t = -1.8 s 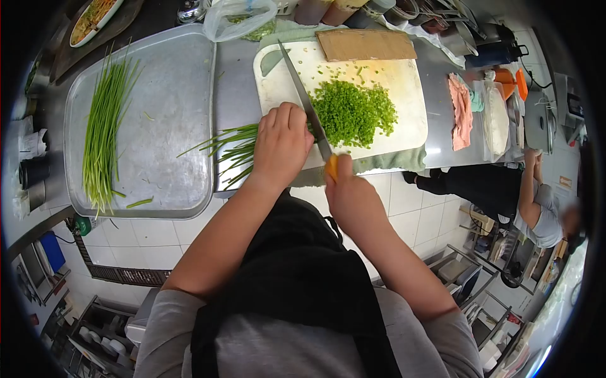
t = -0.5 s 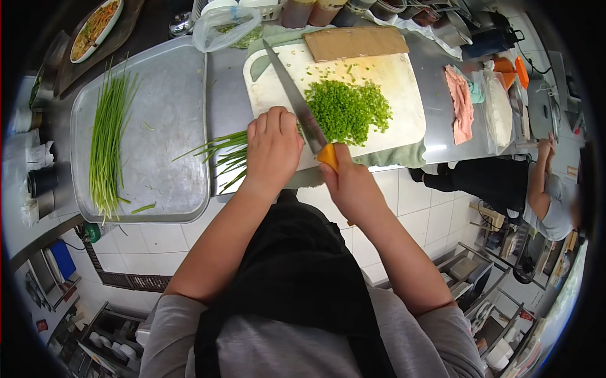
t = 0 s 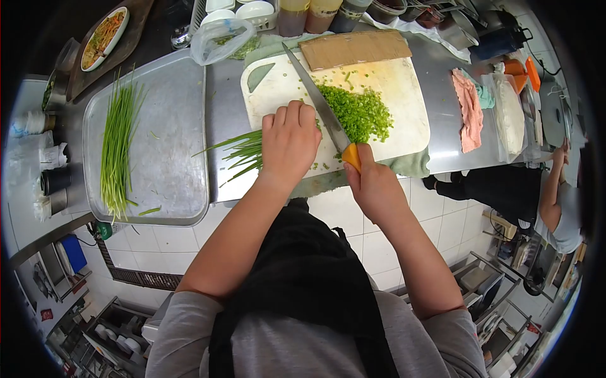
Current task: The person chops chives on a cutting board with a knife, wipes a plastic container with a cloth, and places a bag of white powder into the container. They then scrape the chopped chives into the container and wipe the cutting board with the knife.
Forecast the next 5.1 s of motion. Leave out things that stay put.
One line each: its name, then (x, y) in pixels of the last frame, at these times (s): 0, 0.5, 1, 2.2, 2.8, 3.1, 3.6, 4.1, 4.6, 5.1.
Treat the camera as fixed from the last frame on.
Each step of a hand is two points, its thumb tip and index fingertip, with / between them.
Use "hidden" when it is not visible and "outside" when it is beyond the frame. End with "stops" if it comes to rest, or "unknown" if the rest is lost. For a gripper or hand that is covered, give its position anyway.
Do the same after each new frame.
knife with orange handle: (331, 123) (322, 121) (328, 134) (311, 116) (313, 133) (309, 126) (309, 123) (316, 148) (302, 124) (308, 135)
left hand: (311, 121)/(309, 113) (303, 123)/(301, 116) (300, 126)/(299, 118) (298, 130)/(298, 123) (297, 132)/(296, 124) (303, 135)/(297, 122) (291, 127)/(289, 121) unknown
right hand: (347, 163)/(359, 151) (338, 165)/(351, 157) (349, 184)/(364, 170) (325, 167)/(338, 154) (322, 180)/(338, 167) (319, 177)/(335, 171) (322, 166)/(337, 155) (331, 196)/(346, 182) (314, 175)/(330, 163) (314, 176)/(330, 167)

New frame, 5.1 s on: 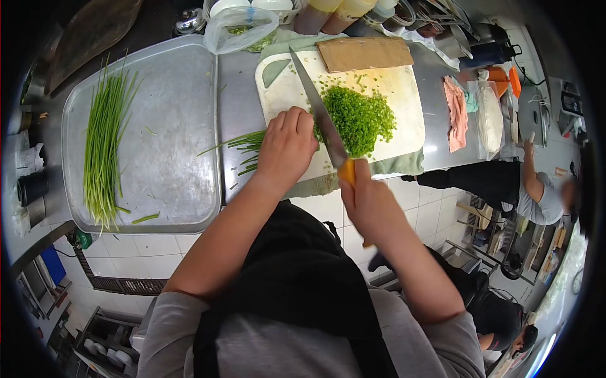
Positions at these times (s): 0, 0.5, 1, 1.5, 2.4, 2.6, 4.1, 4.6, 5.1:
knife with orange handle: (331, 136) (316, 124) (337, 126) (343, 128) (334, 141) (334, 125) (325, 126) (335, 125) (331, 126)
small bunch of dark green chives: (258, 145) (256, 144) (271, 140) (286, 136) (268, 136) (265, 136) (262, 138) (320, 131) (315, 132)
left hand: (308, 133)/(308, 122) (308, 134)/(307, 123) (325, 126)/(325, 116) (313, 121)/(313, 116) unknown
right hand: (338, 177)/(352, 168) (321, 168)/(336, 162) (348, 166)/(358, 156) (357, 173)/(368, 161) (344, 189)/(356, 180) (344, 167)/(357, 157) (333, 164)/(345, 158) (343, 166)/(354, 157) (341, 169)/(352, 160)

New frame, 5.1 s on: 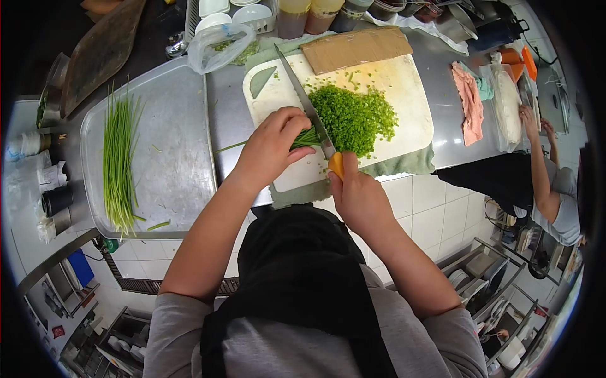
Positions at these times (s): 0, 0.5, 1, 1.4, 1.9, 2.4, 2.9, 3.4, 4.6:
knife with orange handle: (320, 130) (323, 129) (325, 129) (330, 129) (323, 131) (319, 130) (333, 155) (318, 140) (315, 146)
left hand: (312, 152)/(305, 124) (315, 135)/(312, 129) (310, 135)/(309, 126) (319, 134)/(317, 128) (307, 142)/(302, 119) (309, 148)/(301, 135) (299, 141)/(300, 135) (296, 142)/(298, 136) (294, 140)/(299, 135)
right hand: (333, 174)/(345, 164) (334, 171)/(347, 160) (337, 170)/(349, 160) (340, 171)/(353, 161) (336, 175)/(349, 163) (331, 173)/(345, 162) (348, 202)/(362, 193) (328, 184)/(343, 174) (323, 190)/(338, 180)

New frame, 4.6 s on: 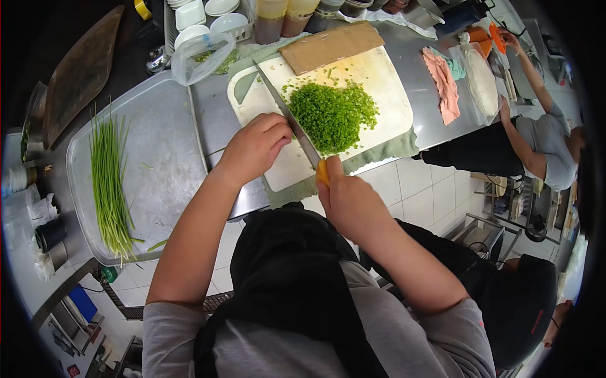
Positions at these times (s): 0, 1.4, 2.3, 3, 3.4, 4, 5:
knife with orange handle: (306, 142) (321, 147) (296, 118) (299, 127) (297, 125) (292, 136) (293, 127)
right hand: (319, 182)/(331, 171) (340, 190)/(352, 179) (310, 154)/(323, 146) (308, 160)/(323, 154) (311, 161)/(325, 154) (302, 176)/(316, 167) (304, 162)/(318, 153)

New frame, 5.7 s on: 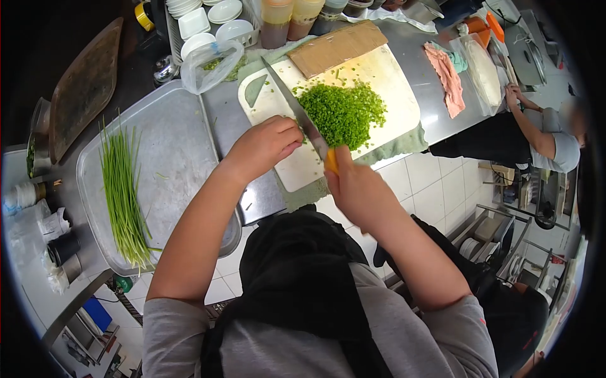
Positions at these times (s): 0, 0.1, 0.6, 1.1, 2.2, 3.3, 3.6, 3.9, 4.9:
knife with orange handle: (313, 133) (312, 141) (307, 133) (314, 147) (311, 134) (306, 131) (304, 134) (301, 128) (295, 129)
left hand: (298, 144)/(297, 139) (296, 144)/(296, 139) (293, 147)/(297, 139) (286, 149)/(290, 141) (286, 156)/(290, 147) (295, 146)/(296, 140) (294, 146)/(295, 140) (292, 147)/(294, 141) (286, 150)/(288, 145)
right hand: (326, 168)/(339, 158) (325, 182)/(338, 172) (320, 170)/(334, 161) (328, 187)/(342, 179) (322, 168)/(335, 161) (320, 171)/(335, 165) (318, 175)/(331, 168) (311, 170)/(326, 163) (307, 169)/(320, 162)

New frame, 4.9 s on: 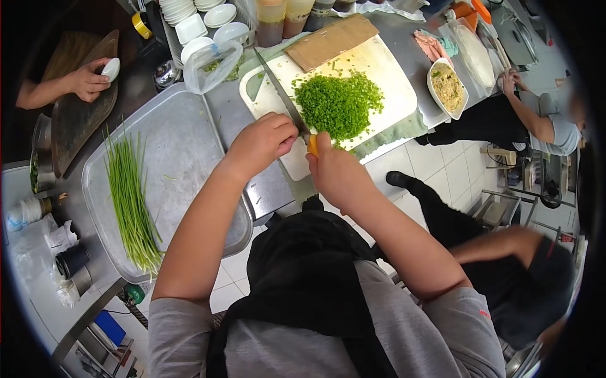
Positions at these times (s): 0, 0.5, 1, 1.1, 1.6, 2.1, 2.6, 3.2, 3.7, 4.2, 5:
knife with orange handle: (297, 120) (297, 126) (314, 108) (329, 95) (343, 78) (335, 75) (335, 75) (335, 75) (335, 75) (335, 75) hidden
squeeze bottle of brown sauce: hidden hidden hidden hidden hidden outside outside outside outside (104, 101) (127, 67)
left hand: (290, 141)/(292, 135) (289, 141)/(290, 135) (289, 141)/(290, 136) (289, 140)/(290, 134) (292, 132)/(291, 127) (291, 131)/(289, 123) (292, 130)/(290, 124) (294, 134)/(291, 126) (290, 137)/(286, 128) stops
right hand: (313, 157)/(325, 150) (311, 166)/(325, 159) (338, 136)/(347, 127) (363, 119)/(363, 101) (390, 90)/(369, 68) outside outside outside unknown

